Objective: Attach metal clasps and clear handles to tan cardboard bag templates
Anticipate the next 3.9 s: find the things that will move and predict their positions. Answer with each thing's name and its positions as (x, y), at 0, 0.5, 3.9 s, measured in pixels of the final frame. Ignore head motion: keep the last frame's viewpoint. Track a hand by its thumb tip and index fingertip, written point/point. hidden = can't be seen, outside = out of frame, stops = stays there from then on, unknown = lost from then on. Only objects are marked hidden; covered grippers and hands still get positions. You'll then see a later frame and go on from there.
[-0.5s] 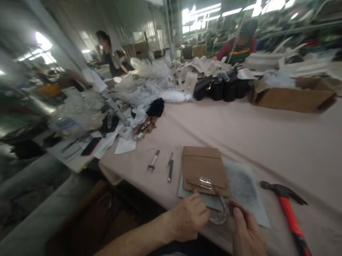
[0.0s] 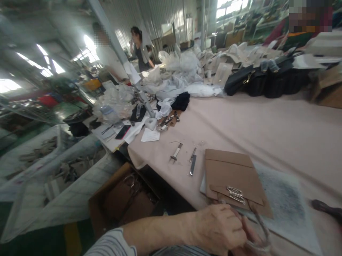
metal two-pronged marking gauge: (176, 153) (178, 147) (214, 164)
left hand: (236, 245)/(233, 235) (180, 155)/(178, 155) (220, 173)/(220, 173)

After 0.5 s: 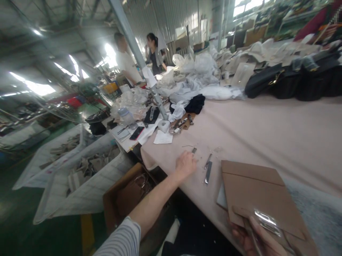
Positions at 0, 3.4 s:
metal two-pronged marking gauge: (193, 152) (237, 176)
left hand: (196, 161)/(194, 161) (246, 189)/(246, 188)

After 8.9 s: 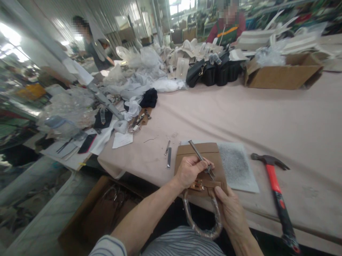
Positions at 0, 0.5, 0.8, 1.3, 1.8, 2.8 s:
tan bag template with clasp and clear handle: (201, 169) (199, 171) (199, 168) (197, 164) (195, 162) (190, 156)
right hand: (215, 185)/(211, 175) (212, 186)/(208, 177) (211, 185)/(208, 176) (210, 182)/(206, 174) (207, 178)/(204, 178) (207, 182)/(206, 182)

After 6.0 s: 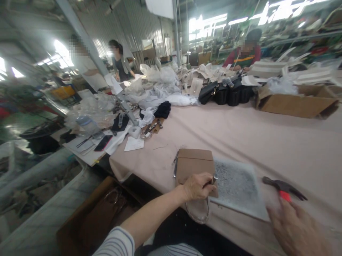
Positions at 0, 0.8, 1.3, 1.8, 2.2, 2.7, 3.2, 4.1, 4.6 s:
metal two-pronged marking gauge: (213, 180) (163, 152) (160, 159) stops
thick steel punch: (175, 169) (175, 169) (175, 169) (175, 169) (175, 169) (175, 169) (175, 169) (176, 162) (175, 167)
left hand: (214, 187)/(211, 186) (167, 154)/(165, 160) (194, 190)/(189, 187) (188, 189)/(188, 188) (183, 191)/(188, 195) (184, 189)/(190, 191) (187, 183)/(193, 182) (178, 172)/(174, 170) (180, 170)/(177, 172)
right hand: (266, 204)/(268, 201) (208, 194)/(217, 189) (212, 189)/(213, 184) (210, 184)/(209, 187) (223, 196)/(209, 192) (220, 199)/(208, 189) (218, 190)/(213, 181) (222, 209)/(213, 211) unknown

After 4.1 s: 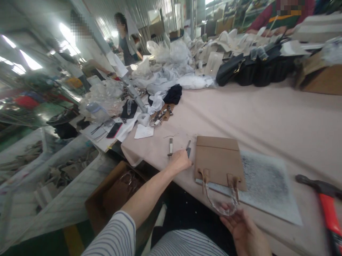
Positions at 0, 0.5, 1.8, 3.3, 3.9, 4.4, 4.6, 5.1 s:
thick steel punch: (189, 152) (188, 158) (210, 153) (215, 167) (216, 168) (219, 172) (218, 171) (217, 170)
left hand: (191, 163)/(187, 160) (194, 161)/(191, 163) (218, 161)/(211, 155) (222, 175)/(218, 172) (222, 175)/(220, 173) stops

